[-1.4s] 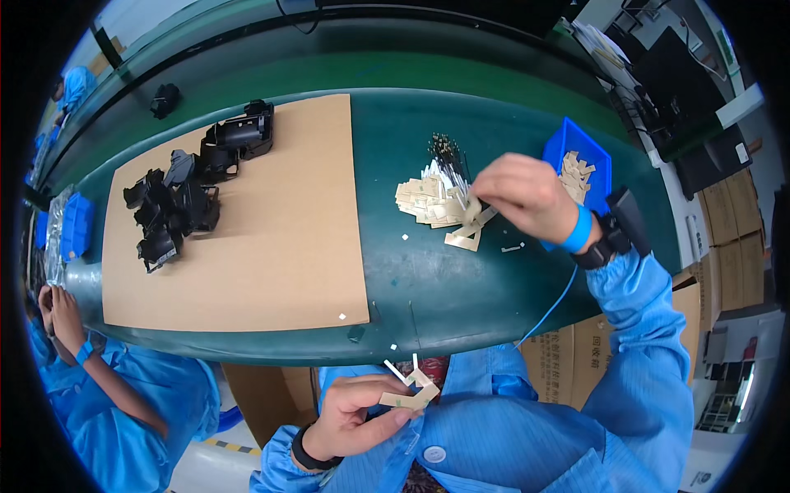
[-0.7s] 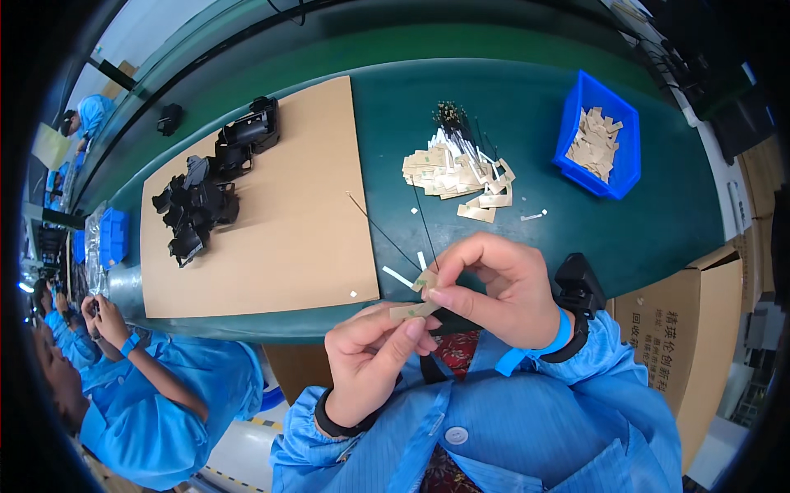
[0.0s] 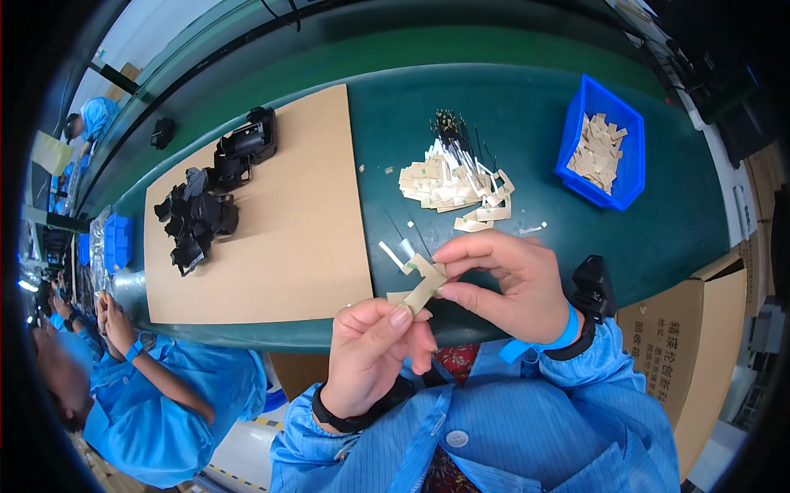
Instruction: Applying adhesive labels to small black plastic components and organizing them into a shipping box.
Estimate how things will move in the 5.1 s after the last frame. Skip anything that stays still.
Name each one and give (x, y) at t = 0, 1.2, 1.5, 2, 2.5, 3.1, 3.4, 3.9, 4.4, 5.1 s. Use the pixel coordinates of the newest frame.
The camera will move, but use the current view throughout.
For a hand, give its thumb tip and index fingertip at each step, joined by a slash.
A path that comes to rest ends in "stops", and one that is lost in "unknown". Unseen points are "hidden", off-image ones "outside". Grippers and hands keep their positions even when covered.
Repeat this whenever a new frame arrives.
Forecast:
adhesive flex antenna with wire: (421, 291) (393, 306) (381, 296) (384, 297) (393, 324) (370, 300) (349, 300) (339, 313) (306, 314) (335, 329)
adhesive flex antenna with wire: (432, 266) (466, 219) stops
tan backing paper piece: hidden hidden hidden hidden (418, 268) (591, 141) hidden hidden hidden hidden
left hand: (394, 310)/(422, 316) (394, 329)/(398, 310) (387, 318)/(391, 301) (391, 314)/(395, 297) (376, 341)/(388, 332) (362, 324)/(372, 305) (345, 329)/(350, 303) (333, 323)/(333, 305) (311, 326)/(314, 318) (339, 341)/(336, 338)
right hand: (449, 290)/(440, 253) (418, 305)/(415, 294) (400, 312)/(391, 292) (403, 299)/(394, 291) (441, 262)/(439, 253) (601, 147)/(596, 141) (381, 332)/(363, 296) (354, 316)/(329, 294) (340, 340)/(316, 312) (336, 328)/(338, 318)

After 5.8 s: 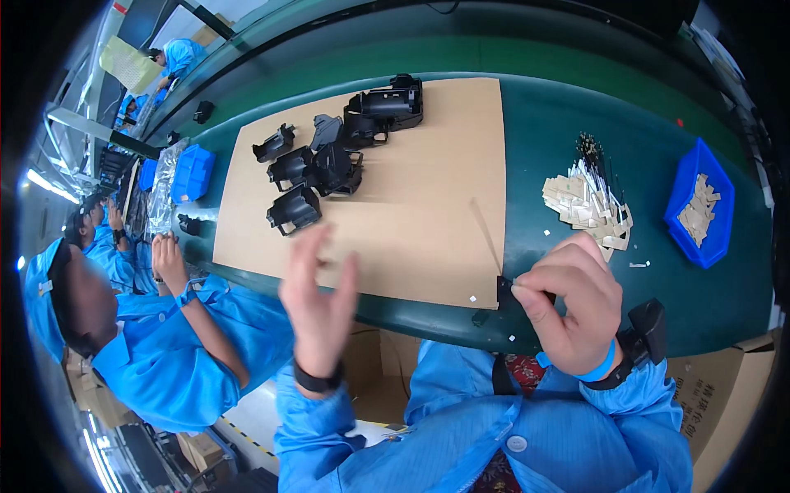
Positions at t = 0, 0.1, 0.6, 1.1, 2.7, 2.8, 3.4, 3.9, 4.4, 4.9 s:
adhesive flex antenna with wire: (507, 290) (509, 290) (532, 283) (560, 286) (487, 314) (488, 314) (486, 311) stops
black plastic housing: (294, 210) (294, 210) (294, 234) (511, 306) (508, 293) stops
left hand: (345, 256)/(328, 225) (304, 242)/(291, 208) (275, 242)/(285, 229) (471, 305)/(480, 265) (485, 336)/(483, 264) (484, 336)/(483, 264) (491, 330)/(483, 263) (498, 329)/(485, 265) stops
right hand: (519, 291)/(528, 283) (519, 289)/(531, 280) (538, 278)/(543, 275) (576, 276)/(566, 273) (515, 319)/(513, 319) (515, 319)/(514, 319) (507, 320)/(512, 311) stops

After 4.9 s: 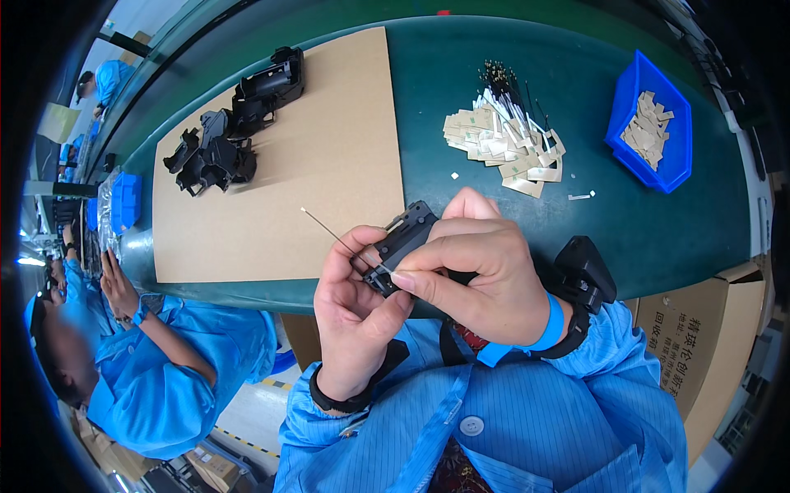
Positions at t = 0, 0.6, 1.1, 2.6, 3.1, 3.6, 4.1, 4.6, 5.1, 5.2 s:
adhesive flex antenna with wire: (380, 279) (374, 278) (370, 276) (366, 288) (378, 288) (376, 283) (370, 279) (376, 278) (380, 280) (374, 276)
black plastic housing: (404, 249) (400, 256) (398, 255) (393, 267) (401, 258) (400, 264) (401, 261) (400, 256) (401, 254) (396, 248)
left hand: (411, 297)/(375, 228) (401, 294)/(369, 229) (385, 295)/(364, 229) (364, 287)/(361, 246) (375, 287)/(371, 241) (383, 295)/(372, 254) (377, 274)/(366, 247) (382, 282)/(368, 232) (417, 305)/(369, 231) (411, 302)/(360, 230)
right hand: (405, 282)/(406, 272) (439, 258)/(435, 236) (437, 287)/(444, 257) (424, 291)/(434, 279) (431, 287)/(438, 280) (430, 293)/(437, 285) (431, 290)/(435, 282) (436, 281)/(440, 270) stops

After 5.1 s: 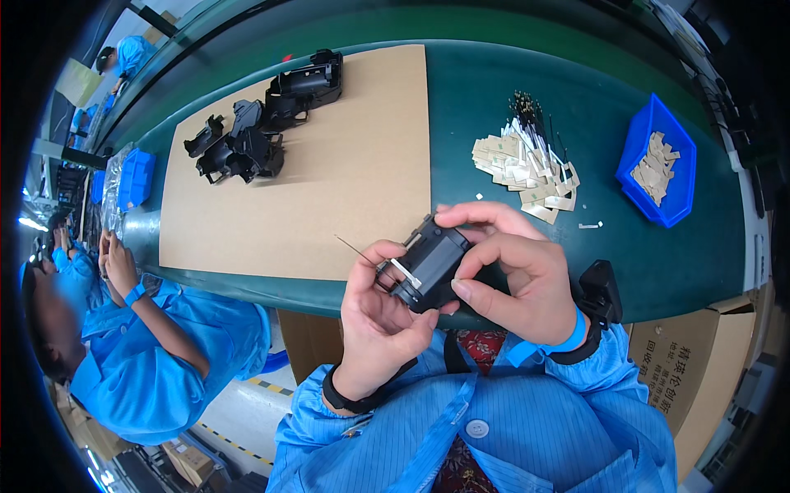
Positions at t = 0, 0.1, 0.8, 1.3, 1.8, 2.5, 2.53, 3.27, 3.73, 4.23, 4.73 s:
adhesive flex antenna with wire: (406, 286) (401, 281) (402, 283) (406, 284) (406, 284) (415, 287) (415, 287) (435, 281) (435, 285) (436, 287) (437, 294)
black plastic housing: (428, 264) (425, 256) (425, 248) (427, 250) (428, 247) (460, 257) (461, 257) (476, 250) (480, 251) (482, 255) (484, 269)
tan backing paper strip: hidden hidden (423, 298) (431, 295) (433, 295) (681, 143) (676, 144) hidden hidden hidden hidden
left hand: (437, 313)/(399, 239) (431, 310)/(391, 237) (419, 312)/(377, 232) (424, 315)/(376, 238) (428, 315)/(375, 237) (425, 325)/(394, 237) (428, 326)/(397, 236) (465, 306)/(420, 229) (464, 314)/(418, 234) (466, 318)/(417, 237) (463, 329)/(424, 243)
right hand: (460, 288)/(465, 277) (459, 292)/(465, 279) (445, 305)/(446, 286) (446, 302)/(455, 289) (447, 304)/(460, 292) (691, 169)/(694, 166) (695, 169)/(698, 167) (485, 289)/(503, 274) (492, 277)/(509, 271) (492, 278)/(510, 269) (468, 276)/(479, 204)

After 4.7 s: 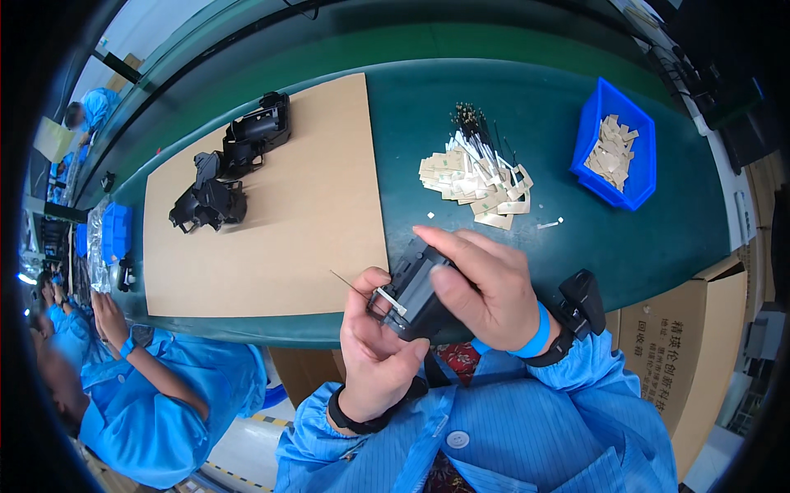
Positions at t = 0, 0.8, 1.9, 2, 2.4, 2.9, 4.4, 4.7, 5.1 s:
adhesive flex antenna with wire: (396, 317) (268, 73) hidden hidden hidden hidden hidden hidden hidden
adhesive flex antenna with wire: hidden (494, 207) (445, 294) (436, 298) (423, 305) (439, 322) (434, 296) (408, 299) (401, 302)
black plastic housing: (418, 292) (278, 84) (152, 133) stops
left hand: (426, 346)/(380, 269) (273, 72)/(269, 56) (443, 327)/(446, 290) (440, 333)/(449, 309) (429, 324)/(436, 302) (429, 333)/(432, 322) (418, 302)/(427, 289) (410, 322)/(411, 309) (401, 320)/(398, 317)
right hand: (422, 296)/(424, 225) (513, 202)/(522, 183) (458, 293)/(455, 282) (450, 307)/(446, 291) (444, 318)/(439, 296) (452, 318)/(443, 314) (460, 310)/(451, 288) (452, 321)/(431, 294) (435, 298)/(433, 265)

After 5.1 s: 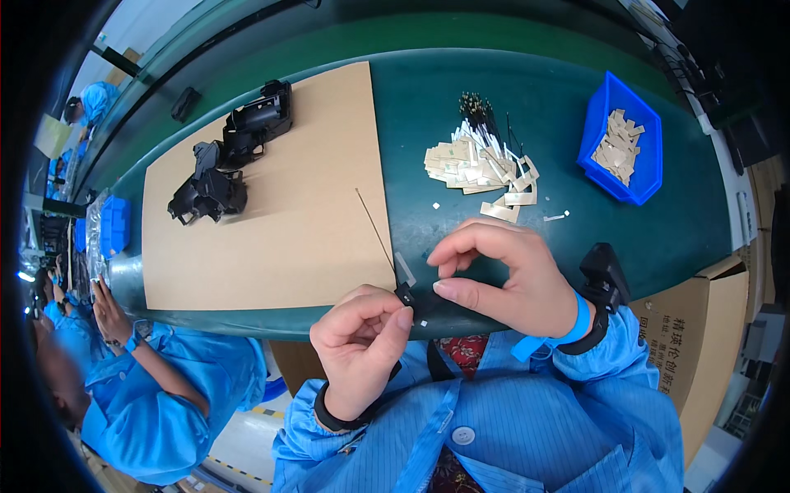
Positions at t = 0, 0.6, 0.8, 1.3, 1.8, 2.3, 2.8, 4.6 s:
adhesive flex antenna with wire: (405, 295) (419, 292) (425, 269) (423, 257) (440, 255) (471, 241) (455, 271) (395, 300)
black plastic housing: (207, 157) (207, 157) (207, 157) (203, 162) (275, 263) (399, 302) (400, 271) (411, 278)
left hand: (406, 313)/(403, 310) (412, 315)/(410, 301) (397, 307)/(394, 273) (213, 184)/(208, 203) (229, 277)/(235, 242) (380, 349)/(370, 331) (433, 328)/(416, 321) (394, 323)/(380, 259)
right hand: (441, 291)/(439, 257) (430, 288)/(437, 280) (436, 267)/(444, 262) (439, 253)/(444, 249) (447, 244)/(443, 243) (491, 226)/(471, 223) (473, 247)/(459, 239) (424, 302)/(429, 302)

